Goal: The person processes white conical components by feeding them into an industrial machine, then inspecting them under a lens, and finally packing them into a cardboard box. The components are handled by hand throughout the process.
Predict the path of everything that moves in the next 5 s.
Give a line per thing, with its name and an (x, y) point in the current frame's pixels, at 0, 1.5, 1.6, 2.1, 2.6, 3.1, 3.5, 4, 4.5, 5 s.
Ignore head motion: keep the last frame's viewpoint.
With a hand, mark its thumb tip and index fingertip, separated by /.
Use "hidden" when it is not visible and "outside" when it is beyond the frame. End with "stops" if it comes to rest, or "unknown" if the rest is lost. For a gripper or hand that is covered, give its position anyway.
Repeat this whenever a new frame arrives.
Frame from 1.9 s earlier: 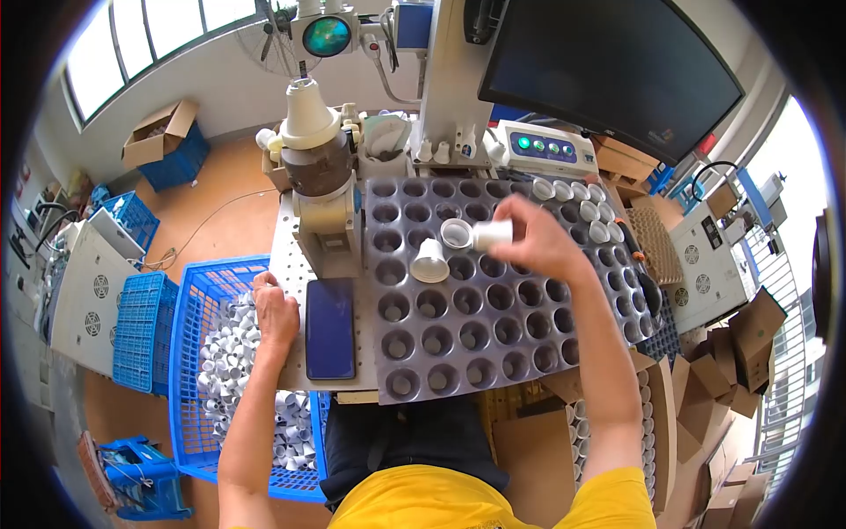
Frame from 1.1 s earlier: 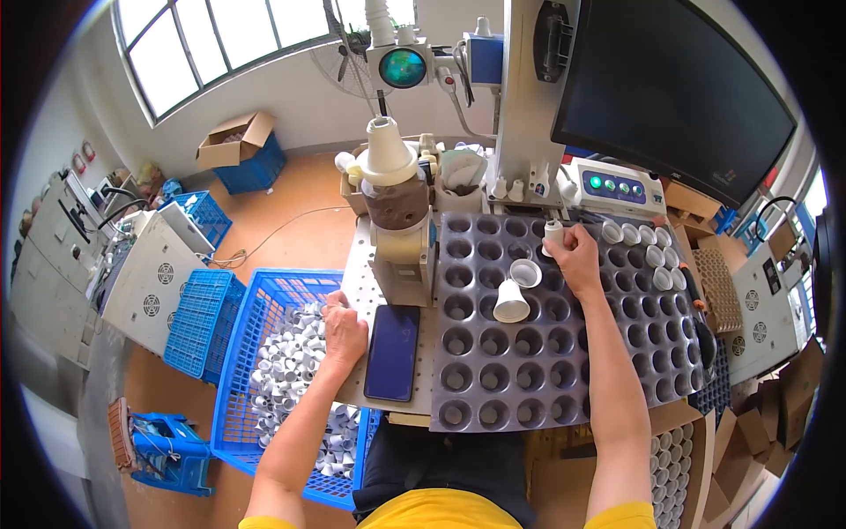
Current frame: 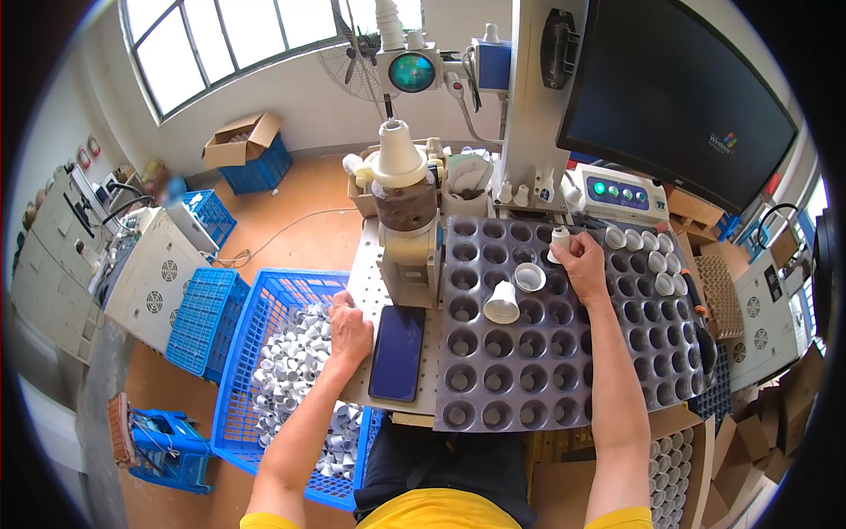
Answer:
white conical component: (559, 245) (396, 149) stops
white conical component: (501, 303) (501, 303) (493, 310) (567, 237) (588, 248) (585, 250) (582, 250) (581, 249) (572, 255) (510, 140)
left hand: (360, 322)/(359, 312) (299, 298)/(305, 299) (321, 306)/(327, 303) (356, 314)/(357, 302) (357, 314)/(359, 304) (358, 316)/(360, 304) (357, 316)/(358, 304) (359, 317)/(360, 304) (334, 259)/(340, 257) (386, 111)/(401, 127)
right hand: (555, 247)/(576, 257) (449, 246)/(466, 230) (472, 301)/(492, 273) (552, 236)/(556, 212) (573, 248)/(587, 223) (571, 250)/(580, 232) (570, 249)/(578, 233) (571, 249)/(577, 234) (569, 247)/(573, 234) (513, 115)/(508, 105)

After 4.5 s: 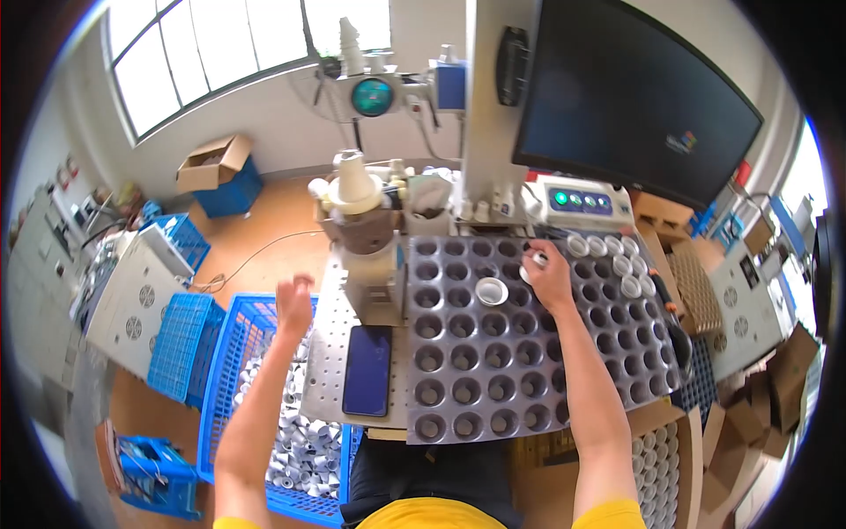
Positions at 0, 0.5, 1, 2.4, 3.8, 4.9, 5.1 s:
white conical component: (353, 176) (356, 177) (240, 338) hidden hidden hidden hidden
white conical component: (533, 266) (461, 161) (348, 177) (354, 175) (354, 175) (300, 187) (228, 277)
white conical component: (490, 291) (490, 291) hidden (483, 252) (485, 256) (357, 170) (351, 171)
left hand: (302, 282)/(309, 280) (343, 141)/(357, 155) (222, 320)/(232, 326) (331, 352)/(326, 353) (329, 349)/(323, 350) (299, 166)/(305, 178) (221, 257)/(223, 266)
right hand: (529, 258)/(533, 245) (462, 137)/(459, 127) (325, 174)/(354, 124) (478, 261)/(496, 254) (479, 261)/(500, 261) (348, 171)/(382, 177) (340, 182)/(361, 188)

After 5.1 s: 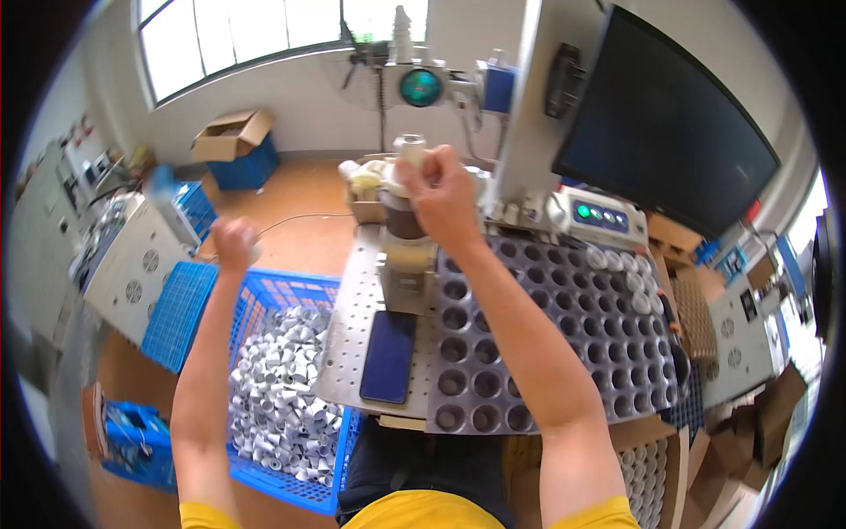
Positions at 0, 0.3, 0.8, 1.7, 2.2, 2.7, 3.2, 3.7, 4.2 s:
white conical component: (408, 156) (410, 160) (410, 160) (410, 160) (410, 160) (410, 160) (410, 160) (410, 160) (267, 257)
white conical component: (649, 283) (649, 283) (649, 283) hidden hidden hidden (568, 322) (552, 208) (412, 161)
white conical component: (641, 303) (641, 303) (641, 303) (636, 280) (658, 269) (494, 299) (482, 326) stops
white conical component: (634, 282) (634, 282) (634, 282) hidden hidden (514, 281) (517, 291) stops
white conical component: (656, 303) (656, 303) (654, 294) (650, 280) (600, 296) (515, 317) stops
left hand: (247, 225)/(247, 236) (254, 301)/(263, 297) (360, 370)/(368, 345) (361, 370)/(368, 347) (360, 369)/(367, 347) (349, 369)/(361, 346) (320, 284)/(337, 263) (376, 131)/(394, 126) (257, 236)/(266, 242)
right hand: (400, 164)/(420, 173) (493, 232)/(506, 217) (630, 304)/(642, 281) (634, 294)/(638, 288) (655, 274)/(660, 270) (503, 324)/(509, 296) (567, 336)/(574, 310) (541, 215)/(547, 194) (395, 168)/(404, 160)

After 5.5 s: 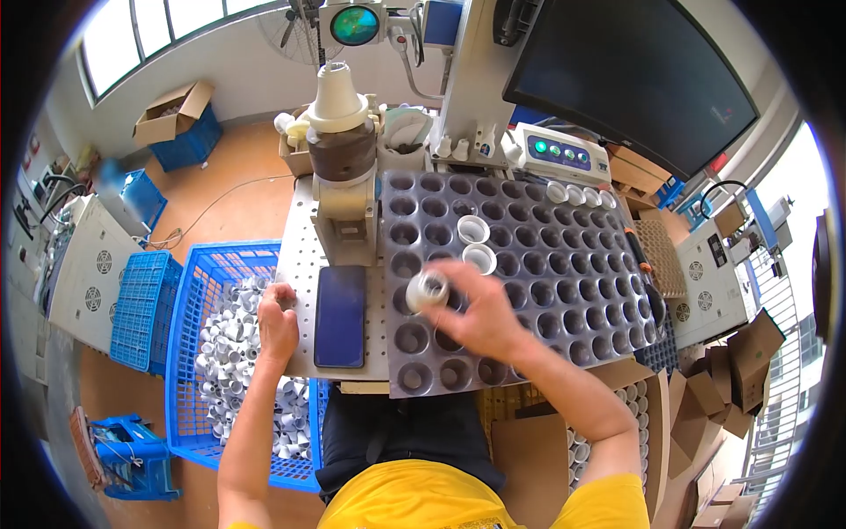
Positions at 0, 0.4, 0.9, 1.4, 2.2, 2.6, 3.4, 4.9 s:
white conical component: (336, 90) (336, 90) (336, 90) (336, 90) (341, 96) (193, 210) hidden hidden
white conical component: (427, 291) (496, 202) (498, 203) (498, 204) (486, 106) (335, 89) stops
white conical component: (473, 230) (473, 230) (473, 230) (473, 230) (473, 230) (485, 211) (506, 178) (495, 201)
left hand: (282, 317)/(290, 297) (283, 315)/(290, 297) (287, 315)/(291, 297) (277, 301)/(288, 292) (317, 58)/(339, 57) (184, 191)/(193, 200) (287, 302)/(299, 289) (291, 305)/(298, 293)
right hand: (427, 310)/(432, 273) (492, 203)/(505, 191) (494, 204)/(504, 195) (496, 205)/(505, 195) (489, 102)/(487, 98) (319, 96)/(332, 88) (505, 190)/(519, 178) (496, 209)/(506, 210)

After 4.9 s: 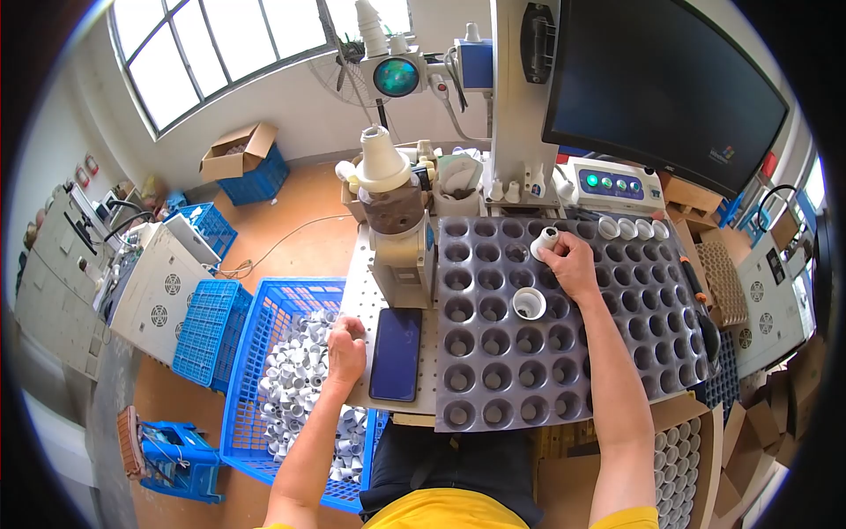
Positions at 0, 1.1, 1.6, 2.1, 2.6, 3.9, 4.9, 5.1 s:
white conical component: (378, 152) (378, 152) (264, 228) hidden hidden hidden hidden hidden
white conical component: (545, 243) (574, 191) (380, 154) stops
white conical component: (529, 304) (529, 304) (529, 304) (523, 303) (512, 249) (517, 256) (525, 249) (533, 239)
left hand: (351, 341)/(358, 330) (326, 120)/(345, 119) (258, 208)/(264, 221) (271, 332)/(274, 333) (343, 322)/(345, 312) (348, 323)/(348, 316) (318, 256)/(327, 257) (306, 180)/(318, 180)
right hand: (544, 252)/(554, 252) (573, 185)/(583, 196) (366, 166)/(385, 174) (505, 326)/(508, 286) (503, 261)/(527, 255) (512, 265)/(526, 260) (522, 254)/(539, 261) (529, 241)/(549, 253)

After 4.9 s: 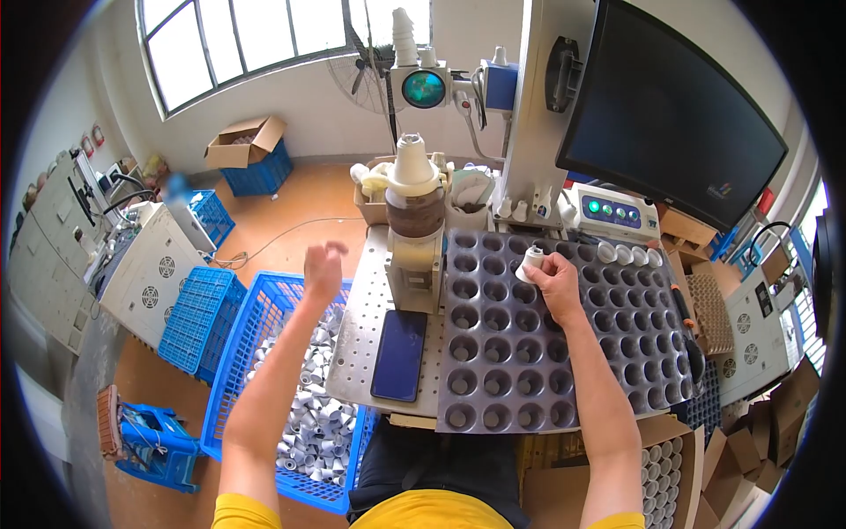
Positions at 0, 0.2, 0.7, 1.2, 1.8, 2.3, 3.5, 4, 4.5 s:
white conical component: (411, 160) (411, 160) (388, 149) hidden hidden hidden hidden hidden hidden
white conical component: (530, 264) (538, 256) (448, 150) (412, 159) stops
white conical component: (605, 251) (605, 251) (605, 251) (605, 251) (606, 251) (590, 249) (530, 316) stops
white conical component: (654, 258) (654, 258) (654, 258) (654, 258) (654, 258) (654, 258) (654, 258) (654, 252) (649, 311)
left hand: (332, 252)/(340, 254) (333, 176)/(345, 178) (386, 129)/(388, 138) (253, 304)/(259, 305) (374, 394)/(378, 376) (375, 392)/(378, 376) (370, 395)/(376, 376) (360, 388)/(364, 372) (310, 195)/(332, 178)
right hand: (528, 269)/(543, 277) (536, 257)/(553, 270) (444, 154)/(464, 169) (447, 198)/(463, 200) (615, 250)/(623, 243) (605, 250)/(602, 241) (632, 282)/(630, 271) (649, 254)/(658, 243) (648, 317)/(663, 313)

